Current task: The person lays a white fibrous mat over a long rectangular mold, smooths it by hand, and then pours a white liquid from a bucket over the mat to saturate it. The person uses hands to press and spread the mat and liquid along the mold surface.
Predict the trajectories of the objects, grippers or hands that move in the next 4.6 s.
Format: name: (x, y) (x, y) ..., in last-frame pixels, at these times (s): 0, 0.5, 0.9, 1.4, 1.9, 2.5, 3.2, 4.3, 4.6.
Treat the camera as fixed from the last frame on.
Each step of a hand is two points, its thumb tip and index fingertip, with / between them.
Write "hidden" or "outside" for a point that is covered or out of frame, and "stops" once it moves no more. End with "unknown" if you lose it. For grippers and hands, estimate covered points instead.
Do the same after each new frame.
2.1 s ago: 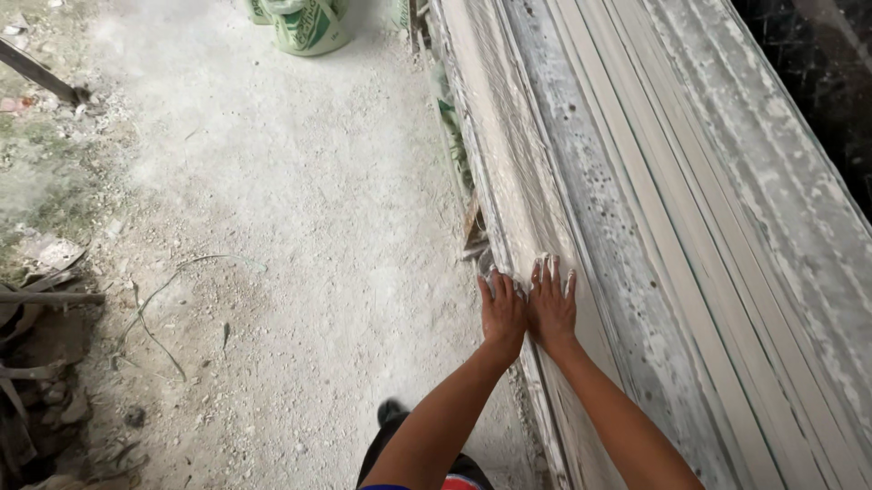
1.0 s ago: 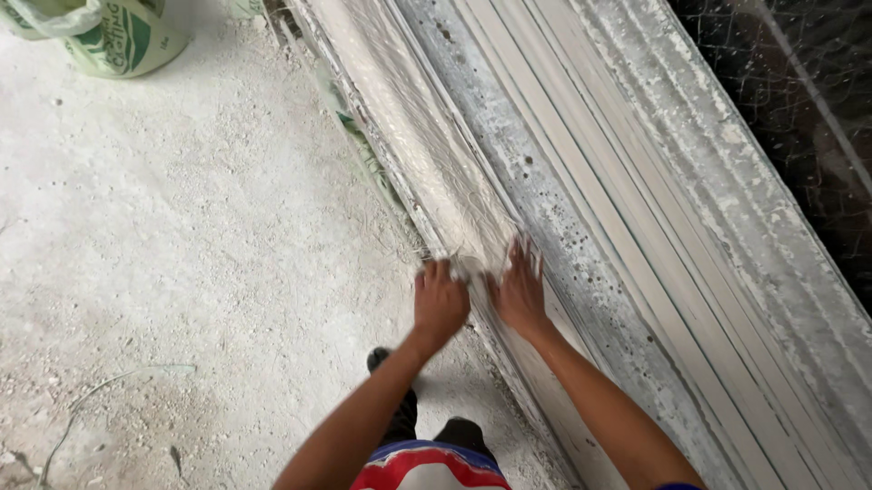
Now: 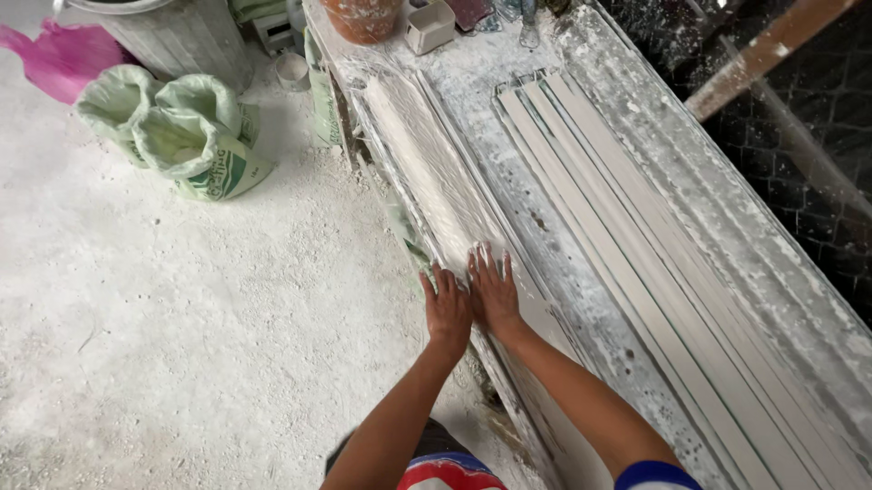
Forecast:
left hand: (462, 311)/(455, 282) (420, 233)/(418, 207) (402, 128)/(409, 135) (397, 205)/(396, 198) (379, 126)/(376, 123) (373, 138)/(375, 144) (399, 115)/(402, 109) (421, 181)/(429, 165) (464, 257)/(475, 239)
right hand: (468, 287)/(471, 250) (435, 204)/(441, 173) (428, 168)/(445, 146) (415, 186)/(431, 162) (393, 118)/(402, 92) (417, 162)/(431, 144) (417, 146)/(424, 124) (457, 204)/(489, 204) (500, 285)/(533, 283)

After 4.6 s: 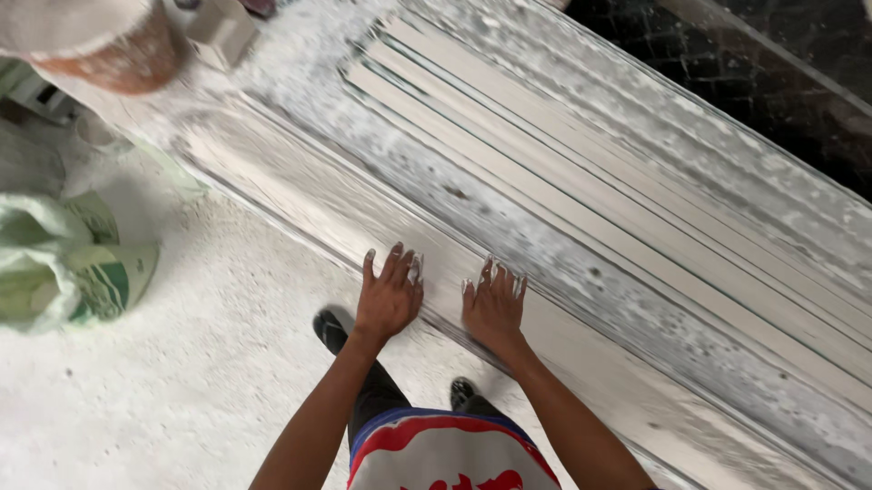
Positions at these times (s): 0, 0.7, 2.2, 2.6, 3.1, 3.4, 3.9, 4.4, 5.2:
left hand: (418, 284)/(417, 259) outside/(577, 480) outside outside outside outside outside outside (446, 374)/(412, 360)
right hand: (466, 284)/(492, 259) (707, 431)/(721, 400) outside outside outside outside outside/(811, 481) (620, 415)/(621, 368) (360, 242)/(355, 196)

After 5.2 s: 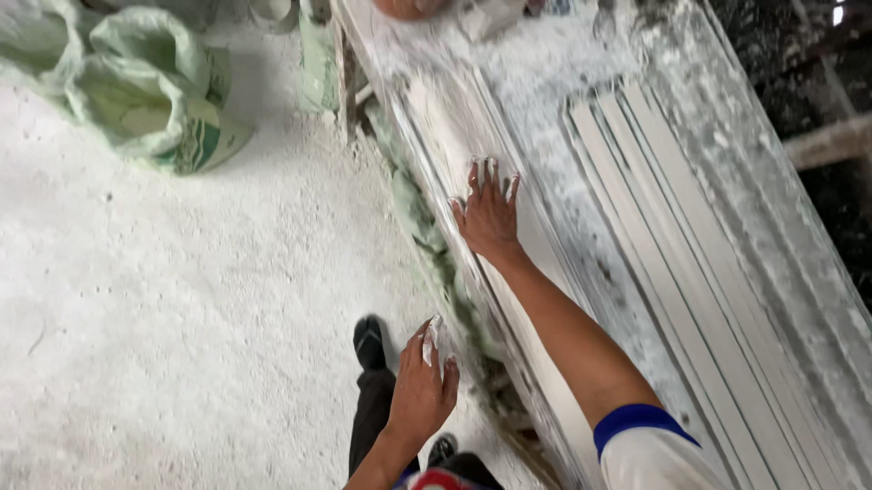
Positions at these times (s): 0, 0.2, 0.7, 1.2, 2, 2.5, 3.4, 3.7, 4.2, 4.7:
left hand: (452, 360)/(434, 326) (425, 301)/(408, 266) (408, 276)/(386, 247) (411, 265)/(391, 234) (421, 331)/(401, 294) outside outside outside outside outside
right hand: (452, 202)/(476, 162) (419, 140)/(443, 99) (519, 73)/(508, 84) (466, 114)/(479, 101) (535, 314)/(545, 284) outside/(615, 472) outside outside outside outside

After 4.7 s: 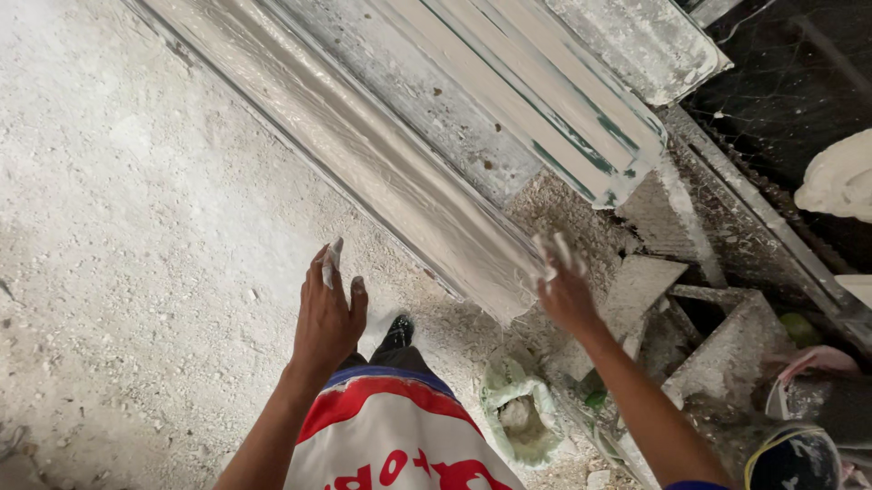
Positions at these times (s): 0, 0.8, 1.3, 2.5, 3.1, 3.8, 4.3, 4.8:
left hand: (361, 281)/(338, 241) (269, 240)/(238, 201) (14, 115)/outside outside outside outside outside outside
right hand: (538, 275)/(543, 239) (395, 209)/(412, 169) (256, 62)/(279, 41) outside outside outside outside outside

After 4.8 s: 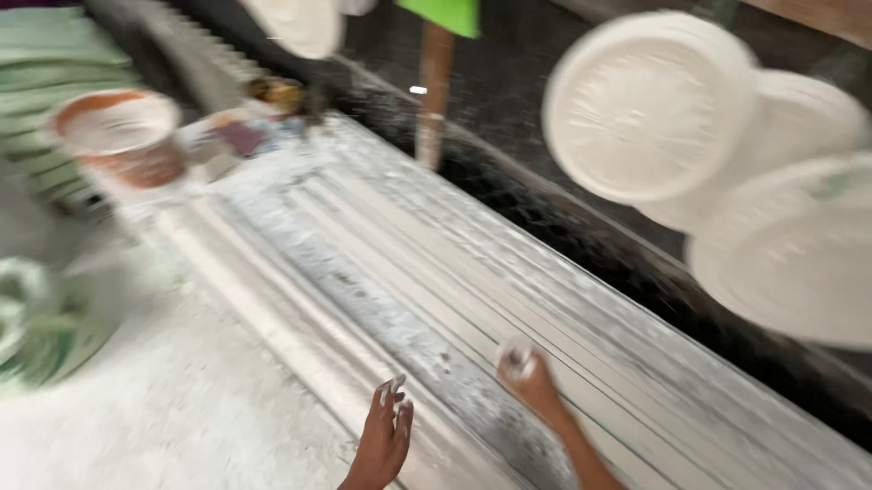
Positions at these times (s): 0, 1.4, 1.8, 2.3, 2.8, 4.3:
short green string loop: hidden (108, 390) (118, 310) (127, 273) (137, 267) (158, 270)
left hand: (407, 406)/(400, 381) (96, 378)/(109, 376) (113, 300)/(119, 307) (125, 268)/(129, 274) (141, 273)/(143, 277) (127, 306)/(130, 302)
right hand: (499, 363)/(503, 358) (151, 403)/(156, 392) (144, 348)/(159, 316) (131, 314)/(165, 277) (150, 290)/(173, 282) (195, 302)/(213, 306)

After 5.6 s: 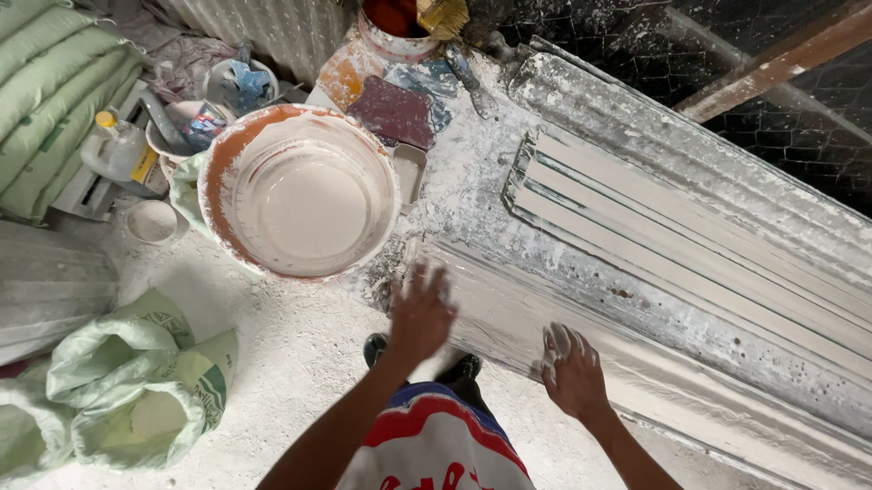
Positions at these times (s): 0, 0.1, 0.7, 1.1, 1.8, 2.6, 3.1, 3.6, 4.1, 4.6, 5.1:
left hand: (455, 304)/(444, 282) (433, 292)/(424, 273) (431, 294)/(418, 286) (432, 295)/(419, 279) (406, 272)/(402, 251) (435, 296)/(425, 277) (395, 314)/(391, 296) (398, 313)/(393, 296) (391, 314)/(384, 289) (371, 340)/(360, 315) (406, 313)/(401, 293)
right hand: (547, 364)/(555, 349) (538, 355)/(545, 342) (436, 254)/(443, 251) (433, 247)/(445, 248) (431, 284)/(431, 259) (466, 318)/(463, 284) (413, 301)/(415, 271) (467, 331)/(471, 295) (433, 331)/(429, 289) (411, 260)/(408, 249) (466, 238)/(460, 233)

